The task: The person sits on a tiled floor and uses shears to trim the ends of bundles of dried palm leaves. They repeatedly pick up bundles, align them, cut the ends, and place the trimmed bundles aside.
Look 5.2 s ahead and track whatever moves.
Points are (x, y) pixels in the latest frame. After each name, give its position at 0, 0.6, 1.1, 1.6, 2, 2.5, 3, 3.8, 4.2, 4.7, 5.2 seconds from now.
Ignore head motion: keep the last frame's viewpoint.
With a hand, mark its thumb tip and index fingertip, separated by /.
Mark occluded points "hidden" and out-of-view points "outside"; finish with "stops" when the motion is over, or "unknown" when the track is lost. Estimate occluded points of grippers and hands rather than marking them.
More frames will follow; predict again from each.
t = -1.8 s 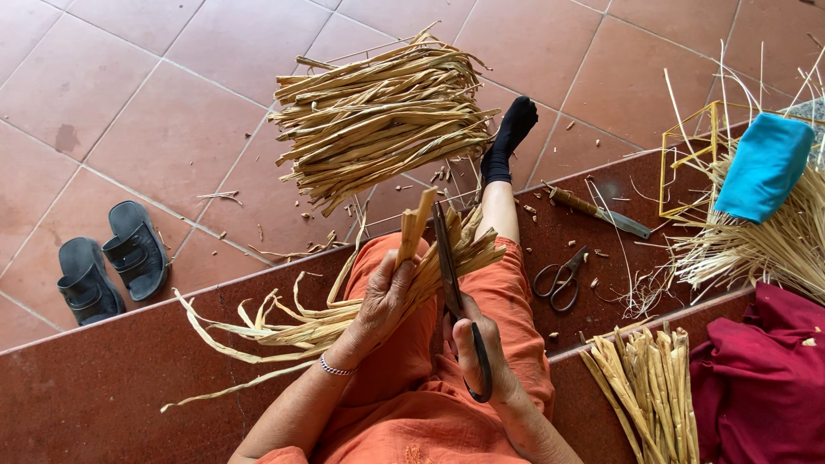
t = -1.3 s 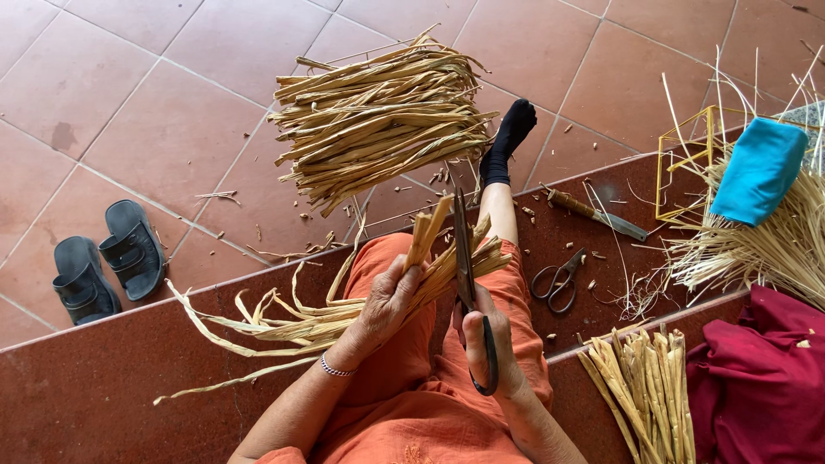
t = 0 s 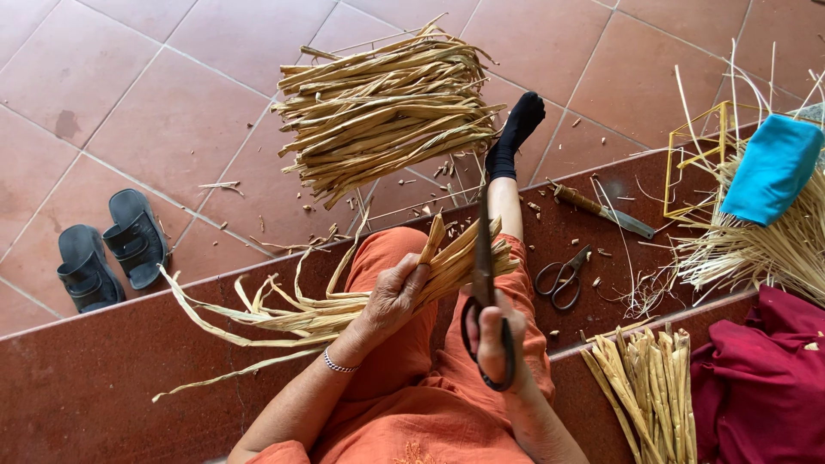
large black-handled shears: (485, 286) (593, 376) hidden hidden hidden hidden hidden hidden hidden hidden hidden
bundle of long dried palm leaves: (363, 304) (390, 268) (403, 134) (416, 182) (381, 202) (365, 266) (369, 261) (216, 167) (229, 147) (288, 177) (387, 181)
left hand: (429, 270)/(436, 265) (458, 269)/(456, 249) (446, 137)/(445, 115) (454, 200)/(466, 172) (424, 228)/(418, 201) (430, 289)/(419, 273) (421, 267)/(403, 274) outside/(27, 135) outside outside (157, 136)/(143, 118)
right hand: (492, 313)/(466, 302) (570, 359)/(581, 366) (473, 151)/(487, 149) (517, 94)/(507, 36) (330, 207)/(338, 144) (381, 302)/(375, 213) (429, 365)/(441, 196) (335, 160)/(342, 148) (415, 107)/(420, 91) (475, 134)/(496, 143) (511, 166)/(531, 168)

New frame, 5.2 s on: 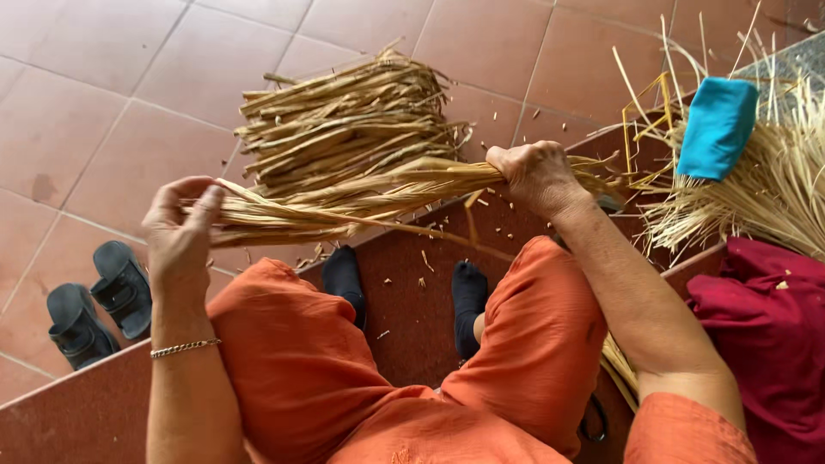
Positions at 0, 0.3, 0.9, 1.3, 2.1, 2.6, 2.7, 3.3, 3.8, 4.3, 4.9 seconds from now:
large black-handled shears: hidden hidden hidden hidden (531, 383) (531, 383) (531, 383) (554, 354) (555, 340) (576, 321) (483, 148)
bundle of long dried palm leaves: (393, 196) (488, 181) (393, 94) (268, 121) (266, 138) (325, 126) (339, 126) (399, 100) (396, 79) (400, 77) (370, 61)
single dried palm leaf strip: (387, 226) (398, 270) (398, 270) (362, 259) (539, 240) (638, 447) hidden hidden hidden hidden hidden
left hand: (216, 189)/(203, 177) (367, 221)/(343, 156) (387, 119)/(380, 78) (281, 89)/(265, 63) (258, 99)/(269, 119) (355, 82)/(350, 105) (370, 98)/(363, 113) (404, 90)/(412, 119) (409, 65)/(416, 92) (417, 61)/(418, 97) (400, 61)/(398, 70)
right hand: (487, 170)/(503, 168) (474, 172)/(480, 178) (402, 145)/(396, 124) (413, 294)/(417, 274) (629, 339)/(620, 319) outside outside (541, 365)/(564, 348) (530, 320)/(558, 312) (569, 293)/(590, 278) (490, 153)/(460, 146)

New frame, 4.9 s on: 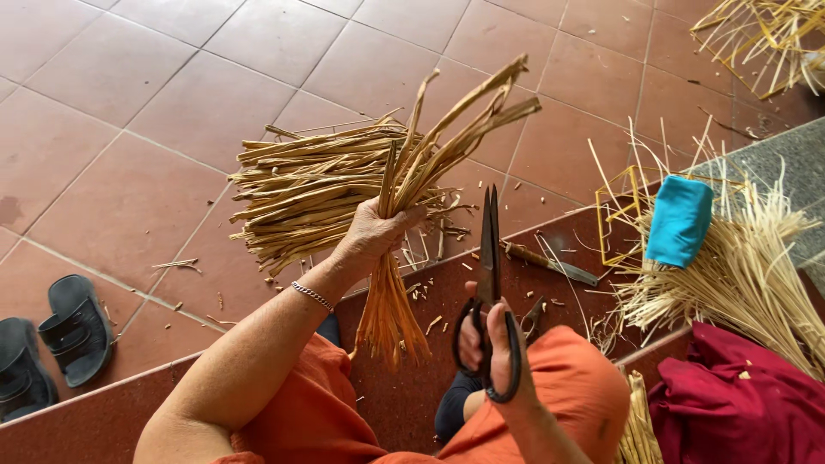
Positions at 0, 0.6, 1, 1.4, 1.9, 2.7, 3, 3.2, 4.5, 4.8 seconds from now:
large black-handled shears: (490, 290) (469, 299) (520, 290) (515, 288) (517, 297) (515, 298) (521, 300) (522, 298) stops
bundle of long dried palm leaves: (393, 206) (405, 218) (412, 231) (407, 236) (399, 234) (385, 228) stops
left hand: (421, 211)/(417, 214) (433, 221)/(431, 226) (424, 228)/(424, 249) (421, 239)/(422, 257) (413, 224)/(414, 240) (401, 225)/(397, 236) (401, 222)/(395, 232) (405, 224)/(393, 233) (401, 227)/(392, 235) (401, 234)/(399, 238)
right hand: (501, 312)/(469, 289) (481, 304)/(452, 300) (538, 302)/(503, 277) (533, 301)/(501, 276) (532, 305)/(498, 292) (528, 306)/(500, 286) (533, 307)/(505, 294) (524, 315)/(511, 287) (536, 313)/(504, 286) (545, 310)/(511, 281)

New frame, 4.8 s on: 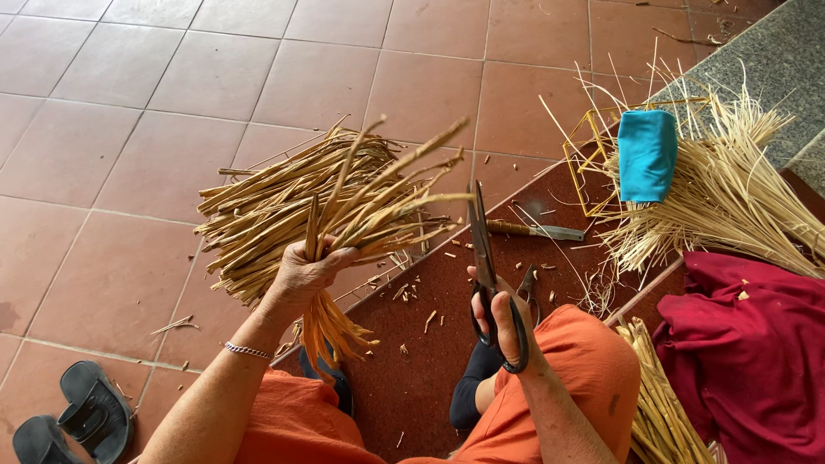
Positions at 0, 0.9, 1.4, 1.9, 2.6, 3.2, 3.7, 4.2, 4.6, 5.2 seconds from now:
large black-handled shears: (487, 277) (489, 277) (519, 274) (486, 288) (485, 294) (458, 313) (487, 287) (426, 322) (423, 328) (408, 302)
bundle of long dried palm leaves: (330, 251) (336, 260) (338, 265) (359, 271) (359, 270) (368, 281) (339, 243) (252, 243) (258, 227) (232, 223)
left hand: (348, 254)/(348, 257) (351, 263)/(355, 273) (360, 263)/(364, 265) (376, 283)/(380, 270) (391, 282)/(383, 264) (400, 294)/(389, 279) (361, 254)/(341, 254) (265, 214)/(285, 223) (258, 196)/(285, 207) (229, 197)/(253, 205)
right hand: (504, 294)/(472, 270) (506, 291)/(473, 269) (519, 302)/(494, 271) (503, 301)/(470, 276) (485, 327)/(473, 280) (447, 340)/(459, 301) (463, 296)/(469, 297) (410, 335)/(429, 309) (414, 354)/(427, 323) (408, 316)/(410, 282)

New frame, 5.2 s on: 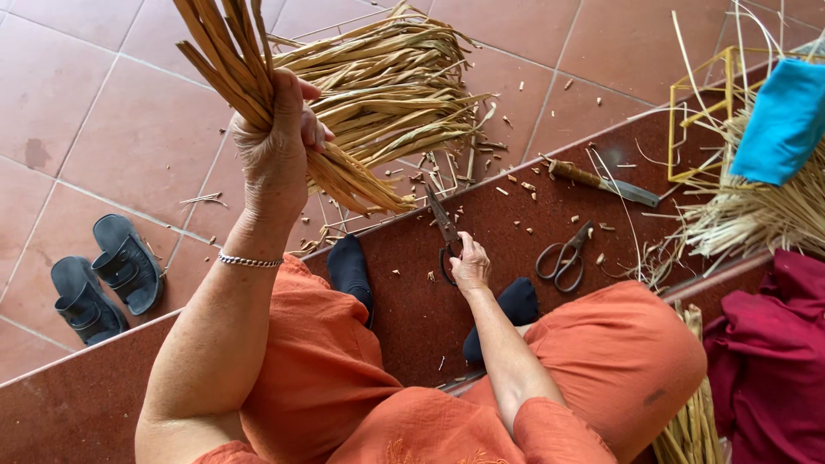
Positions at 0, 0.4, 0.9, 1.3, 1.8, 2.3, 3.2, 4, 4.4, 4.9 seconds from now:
bundle of long dried palm leaves: (286, 116) (313, 118) (372, 133) (689, 332) outside (708, 340) stops
bundle of dried palm leaves: hidden hidden hidden hidden hidden hidden hidden (368, 106) (374, 108) (376, 123)
left hand: (285, 79)/(311, 96) (312, 78)/(333, 91) (436, 212)/(414, 167) (427, 281)/(412, 193) (467, 278)/(469, 206) (450, 255)/(455, 197) (425, 183)/(421, 151) (366, 111)/(363, 83) (372, 105)/(370, 92) (374, 134)/(374, 109)
right hand: (446, 251)/(456, 216) (430, 217)/(457, 191) (378, 240)/(385, 211) outside outside outside (660, 436)/(745, 415) (497, 187)/(503, 155) (525, 209)/(528, 182) (516, 225)/(517, 196)

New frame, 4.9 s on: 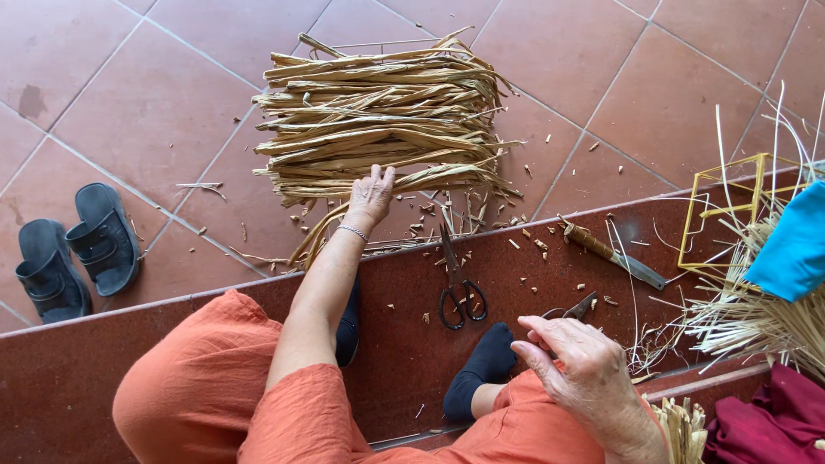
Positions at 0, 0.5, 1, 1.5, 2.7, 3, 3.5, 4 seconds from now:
bundle of dried palm leaves: (393, 180) (391, 172) (400, 138) (382, 253) (418, 311) (416, 307) (371, 273) (356, 249)
left hand: (388, 190)/(393, 167) (387, 170)/(391, 160) (417, 141)/(411, 142) (405, 233)/(396, 224) (445, 334)/(452, 317) (444, 333)/(450, 319) (407, 277)/(409, 271) (392, 237)/(394, 241)
right hand: (518, 348)/(524, 319) (522, 340)/(526, 312) (503, 373)/(511, 337) (422, 374)/(422, 337) (606, 331)/(549, 242) (523, 364)/(475, 281) (450, 295)/(451, 297) (448, 323)/(453, 307)

